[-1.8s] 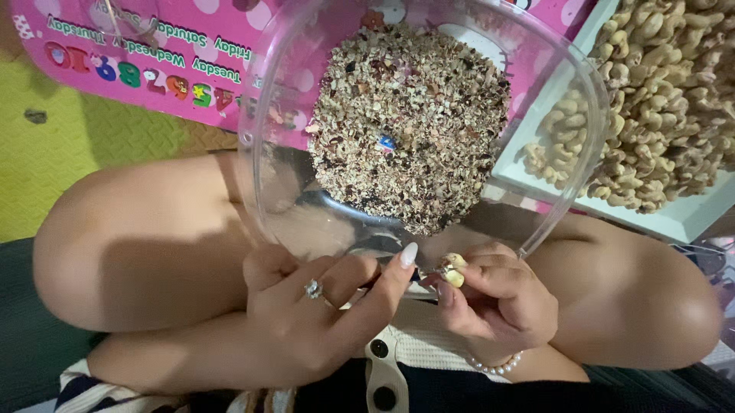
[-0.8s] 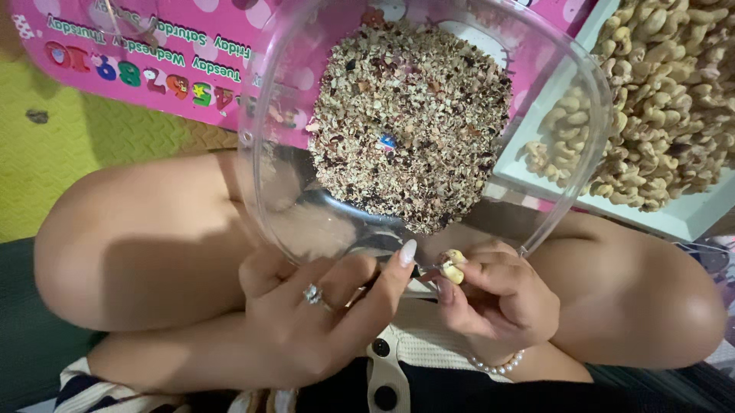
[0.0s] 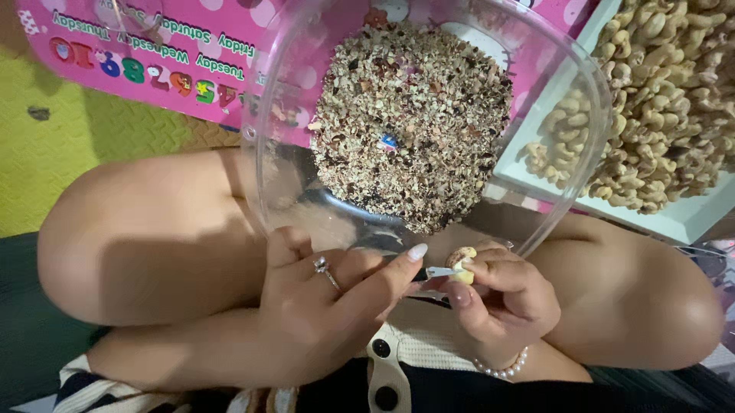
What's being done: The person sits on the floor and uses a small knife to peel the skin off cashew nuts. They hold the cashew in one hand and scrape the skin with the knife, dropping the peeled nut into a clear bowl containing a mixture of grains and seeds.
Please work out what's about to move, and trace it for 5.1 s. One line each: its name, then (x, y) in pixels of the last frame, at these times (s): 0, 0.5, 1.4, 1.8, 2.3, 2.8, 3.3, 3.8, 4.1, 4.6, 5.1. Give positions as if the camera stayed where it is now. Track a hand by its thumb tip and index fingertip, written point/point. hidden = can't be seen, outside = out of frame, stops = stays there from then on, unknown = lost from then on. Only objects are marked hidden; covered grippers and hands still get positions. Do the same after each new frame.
small black-handled peeling knife: (425, 273) (423, 269) (429, 275) (421, 271) (400, 273) (418, 287) (433, 283) (393, 278) (392, 275) (401, 275) hidden
left hand: (415, 282)/(419, 264) (411, 276)/(416, 258) (418, 275)/(421, 261) (410, 272)/(414, 260) (422, 286)/(449, 264) (379, 285)/(440, 259) (397, 284)/(445, 255) (427, 289)/(442, 264) (426, 288)/(441, 264) (439, 288)/(451, 267) (399, 276)/(440, 253)
right hand: (459, 291)/(469, 273) (456, 285)/(461, 273) (473, 284)/(470, 276) (464, 278)/(465, 274) (457, 283)/(467, 278) (457, 287)/(456, 271) (460, 287)/(463, 270) (458, 279)/(459, 272) (452, 280)/(456, 270) (446, 280)/(456, 274) (450, 279)/(452, 267)

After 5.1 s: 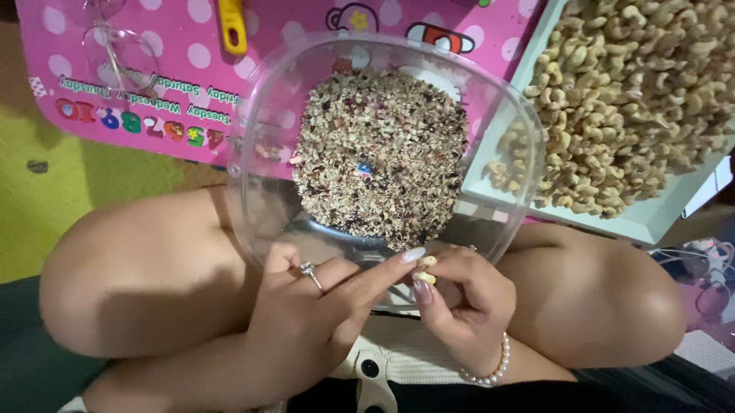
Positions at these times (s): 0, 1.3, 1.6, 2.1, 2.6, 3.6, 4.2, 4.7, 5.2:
cashew nut with patches of brown skin: (425, 271) (424, 276) (426, 276) (422, 278) (428, 278) (425, 275) (418, 278) (418, 282) (411, 287)
left hand: (375, 289)/(407, 264) (376, 298)/(385, 262) (385, 299)/(392, 271) (377, 281)/(389, 255) (386, 301)/(387, 268) (385, 293)/(386, 261) (383, 301)/(383, 268) (385, 303)/(385, 272) (377, 285)/(379, 256)
right hand: (421, 288)/(423, 278) (423, 303)/(413, 282) (423, 299)/(416, 281) (420, 297)/(417, 296) (428, 296)/(424, 283) (425, 293)/(422, 282) (417, 295)/(415, 283) (419, 302)/(415, 287) (411, 306)/(404, 291)

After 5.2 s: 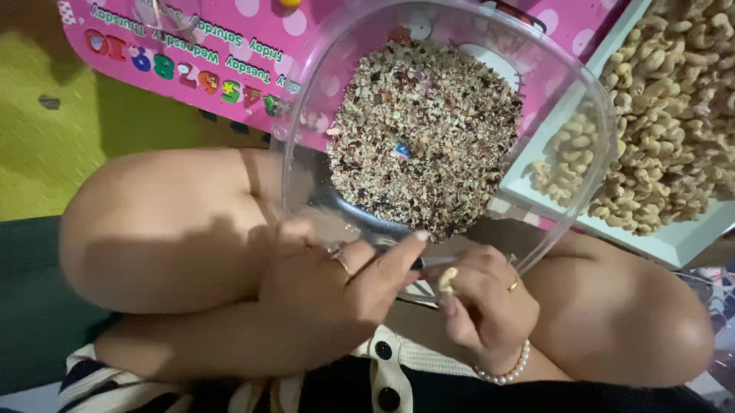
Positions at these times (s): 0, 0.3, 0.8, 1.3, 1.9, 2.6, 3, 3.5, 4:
small black-handled peeling knife: (418, 264) (424, 284) (426, 276) (423, 270) (408, 236) (426, 274) (431, 268) (425, 258) (413, 249)
left hand: (415, 273)/(420, 243) (421, 298)/(425, 266) (426, 281)/(427, 256) (421, 268)/(422, 247) (407, 251)/(407, 222) (423, 283)/(426, 253) (432, 289)/(429, 249) (428, 278)/(425, 239) (409, 266)/(419, 237)
right hand: (447, 299)/(437, 282) (453, 291)/(451, 277) (447, 282)/(455, 274) (446, 276)/(455, 271) (437, 279)/(443, 275) (445, 280)/(456, 274) (446, 278)/(456, 275) (442, 278)/(446, 274) (438, 301)/(440, 288)

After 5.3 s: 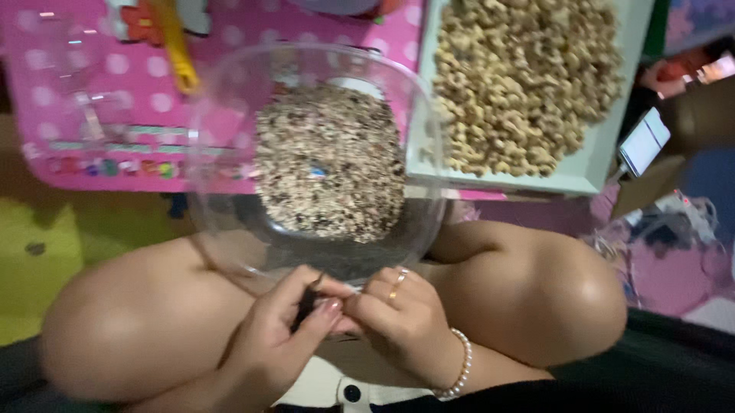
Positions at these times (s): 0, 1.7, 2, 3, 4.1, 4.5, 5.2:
small black-handled peeling knife: (308, 301) (234, 159) (251, 144) (238, 131) (258, 210) (260, 173) (139, 171)
pale cashew nut: hidden hidden hidden hidden (384, 230) (348, 198) (87, 52)
left hand: (337, 308)/(348, 301) (253, 186)/(274, 176) (258, 183)/(296, 155) (287, 152)/(320, 148) (308, 224)/(342, 231) (343, 215)/(356, 206) (146, 115)/(143, 81)

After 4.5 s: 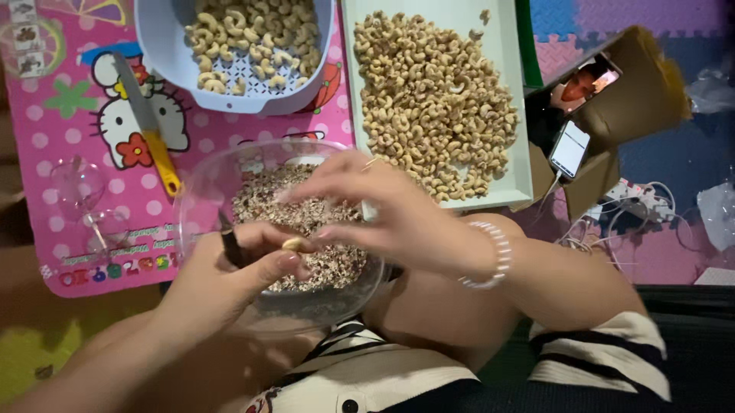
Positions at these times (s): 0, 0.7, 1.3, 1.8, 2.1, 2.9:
small black-handled peeling knife: (230, 241) (141, 262) (143, 249) (145, 249) (176, 215) (212, 312)
pale cashew nut: (295, 244) (98, 184) (102, 171) (109, 174) (229, 204) (278, 276)
left hand: (297, 259)/(309, 251) (143, 218)/(139, 194) (115, 187)/(141, 184) (143, 202)/(148, 198) (234, 211)/(256, 219) (217, 323)/(253, 287)
right hand: (329, 228)/(308, 200) (535, 166)/(556, 153) (522, 144)/(537, 149) (531, 135)/(532, 144) (621, 130)/(632, 107) (281, 302)/(270, 261)

